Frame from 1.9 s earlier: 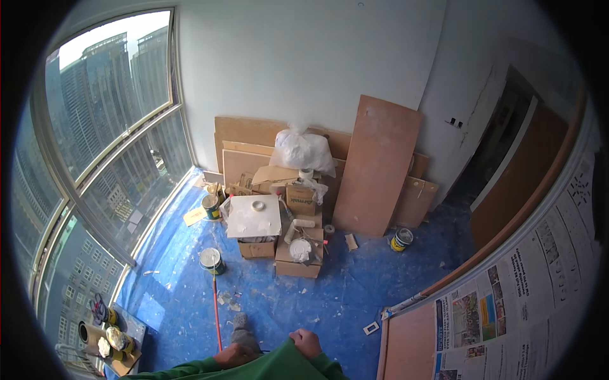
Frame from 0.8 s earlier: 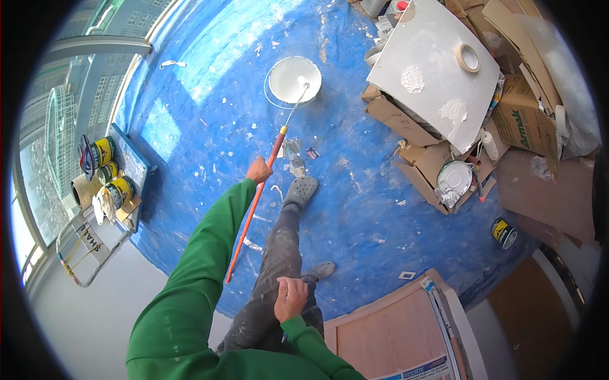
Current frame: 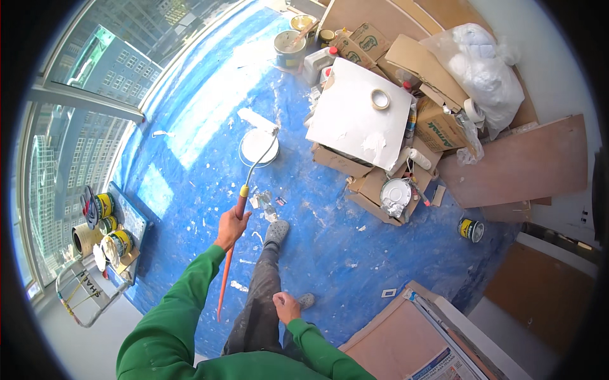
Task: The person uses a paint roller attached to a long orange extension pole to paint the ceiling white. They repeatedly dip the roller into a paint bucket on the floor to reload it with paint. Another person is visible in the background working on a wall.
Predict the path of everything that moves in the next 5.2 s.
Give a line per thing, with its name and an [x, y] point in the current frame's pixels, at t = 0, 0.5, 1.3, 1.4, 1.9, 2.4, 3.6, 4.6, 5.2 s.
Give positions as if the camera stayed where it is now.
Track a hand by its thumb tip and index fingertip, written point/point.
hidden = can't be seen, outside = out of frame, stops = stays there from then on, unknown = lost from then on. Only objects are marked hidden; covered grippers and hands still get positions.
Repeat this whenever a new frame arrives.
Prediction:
paint roller on orange extension pole: [238, 214] [140, 345] outside outside outside outside [295, 302] [289, 307] [295, 311]
left hand: [250, 214]/[241, 218] outside/[171, 364] unknown
right hand: [274, 297]/[275, 296] [353, 304]/[353, 299] [350, 364]/[376, 360] [355, 368]/[375, 368] outside [352, 378]/[360, 376] outside outside outside

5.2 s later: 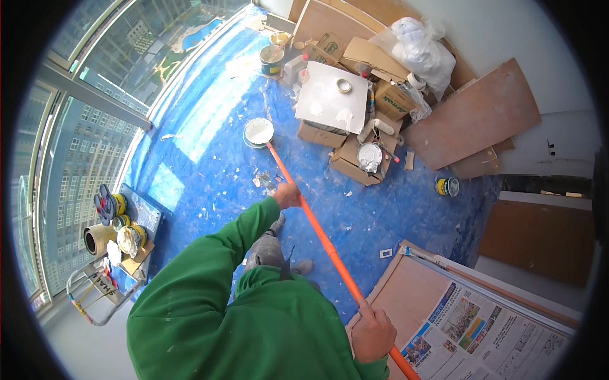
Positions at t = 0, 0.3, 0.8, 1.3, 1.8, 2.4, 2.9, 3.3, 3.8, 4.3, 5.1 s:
paint roller on orange extension pole: [309, 214] [307, 213] [306, 217] [316, 193] [519, 247] [576, 294] hidden hidden [589, 258] [592, 216] [591, 192]
left hand: [299, 191]/[296, 188] [297, 190]/[296, 188] [297, 195]/[296, 193] [319, 218]/[321, 219] [506, 294]/[506, 288] unknown
right hand: [365, 314]/[363, 301] [362, 313]/[361, 302] [358, 332]/[357, 320] [362, 347]/[363, 341] [365, 333]/[364, 327] [409, 318]/[408, 312] [459, 308]/[455, 305] [484, 313]/[482, 308] [506, 286]/[504, 280] [527, 248]/[522, 244] [550, 219]/[544, 218]

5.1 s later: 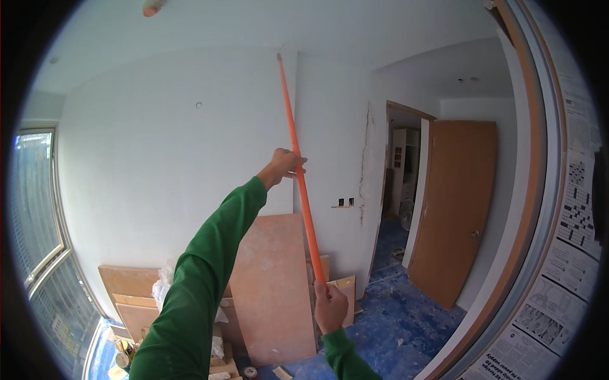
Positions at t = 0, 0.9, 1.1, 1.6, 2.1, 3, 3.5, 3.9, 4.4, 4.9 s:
paint roller on orange extension pole: [300, 173] [367, 182] [390, 192] [415, 212] [367, 196] [306, 169] [311, 163] [339, 179] [389, 196] [425, 208]
left hand: [304, 159]/[301, 161] [373, 162]/[366, 170] [403, 182]/[392, 192] [453, 250]/[441, 259] [371, 187]/[368, 199] [307, 147]/[303, 151] [313, 140]/[308, 144] [348, 167]/[342, 172] [410, 215]/[400, 214] [466, 269]/[457, 250]
right hand: [318, 284]/[321, 292] outside outside outside outside [328, 300]/[330, 307] [335, 286]/[337, 293] [352, 332]/[354, 335] [383, 375]/[384, 378] outside

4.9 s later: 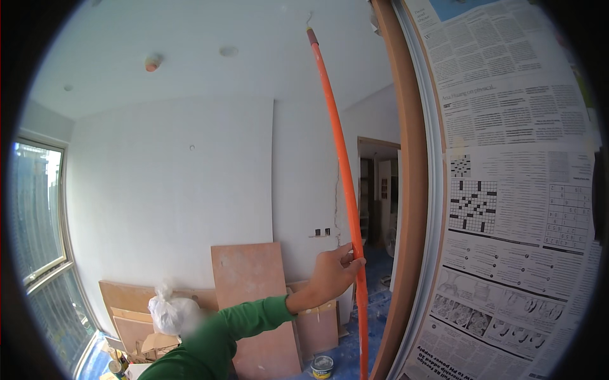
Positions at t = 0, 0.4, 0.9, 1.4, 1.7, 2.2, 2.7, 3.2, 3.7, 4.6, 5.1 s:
paint roller on orange extension pole: [354, 223] [347, 221] [314, 214] [293, 206] [286, 203] [290, 198] [312, 196] [340, 202] [365, 213] [341, 209] [318, 208]
left hand: [361, 260]/[357, 248] [352, 257]/[349, 245] [315, 222]/[315, 221] [293, 197]/[292, 199] [288, 196]/[287, 198] [292, 187]/[289, 191] [310, 177]/[309, 184] [341, 199]/[336, 208] [369, 222]/[357, 230] [344, 219]/[339, 222] [317, 199]/[314, 207]
right hand: outside outside [337, 363]/[339, 371] [310, 318]/[317, 325] [300, 291]/[305, 299] [306, 290]/[311, 297] [334, 342]/[338, 344] [352, 373]/[354, 378] [354, 374]/outside [352, 371]/[351, 379] [337, 363]/[338, 373]

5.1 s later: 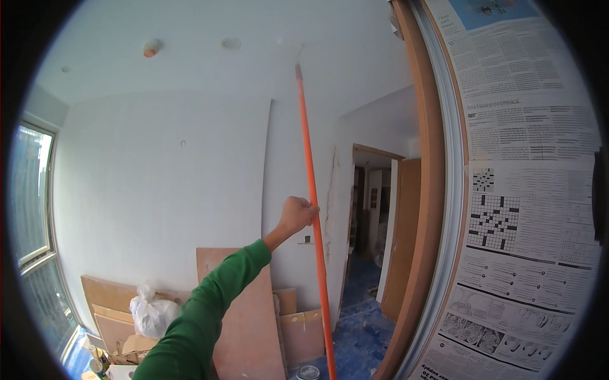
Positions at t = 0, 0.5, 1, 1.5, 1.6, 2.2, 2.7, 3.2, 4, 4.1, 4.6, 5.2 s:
paint roller on orange extension pole: [315, 217] [291, 210] [276, 208] [261, 210] [259, 205] [268, 206] [306, 233] [343, 254] [325, 259] [309, 245] [267, 223] [248, 215]
left hand: [315, 207]/[311, 215] [290, 197]/[287, 201] [278, 197]/[276, 200] [263, 200]/[260, 202] [262, 195]/[258, 198] [271, 188]/[267, 194] [313, 219]/[302, 234] [367, 299]/[351, 313] [335, 283]/[328, 290] [313, 257]/[309, 267] [269, 205]/[265, 213] [251, 210]/[249, 212]
right hand: [330, 379]/outside [306, 348]/[311, 354] [290, 309]/[294, 313] [276, 307]/[281, 311] [271, 304]/[278, 309] [288, 350]/[295, 355] outside outside outside outside outside [257, 320]/[262, 326]

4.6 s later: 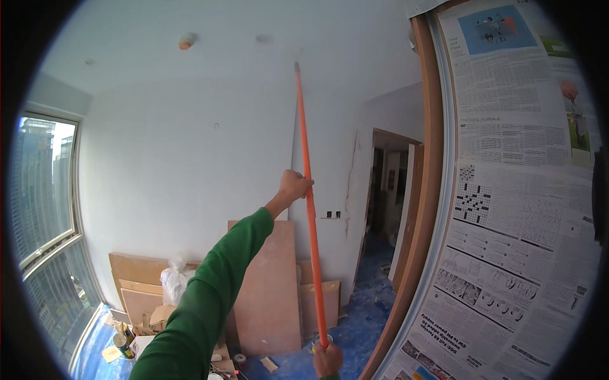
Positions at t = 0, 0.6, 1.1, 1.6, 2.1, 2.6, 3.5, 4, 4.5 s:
paint roller on orange extension pole: [309, 195] [287, 189] [287, 186] [314, 201] [357, 220] [388, 238] [351, 224] [348, 226] [336, 235]
left hand: [311, 181]/[307, 187] [289, 185]/[287, 187] [291, 180]/[288, 184] [322, 192]/[316, 199] [380, 258]/[361, 266] [412, 319]/[393, 319] [368, 253]/[357, 257] [363, 249]/[351, 254] [361, 320]/[351, 311]
right hand: [317, 341]/[321, 346] [291, 278]/[295, 283] [292, 271]/[296, 277] [323, 345]/[326, 349] outside outside outside outside outside

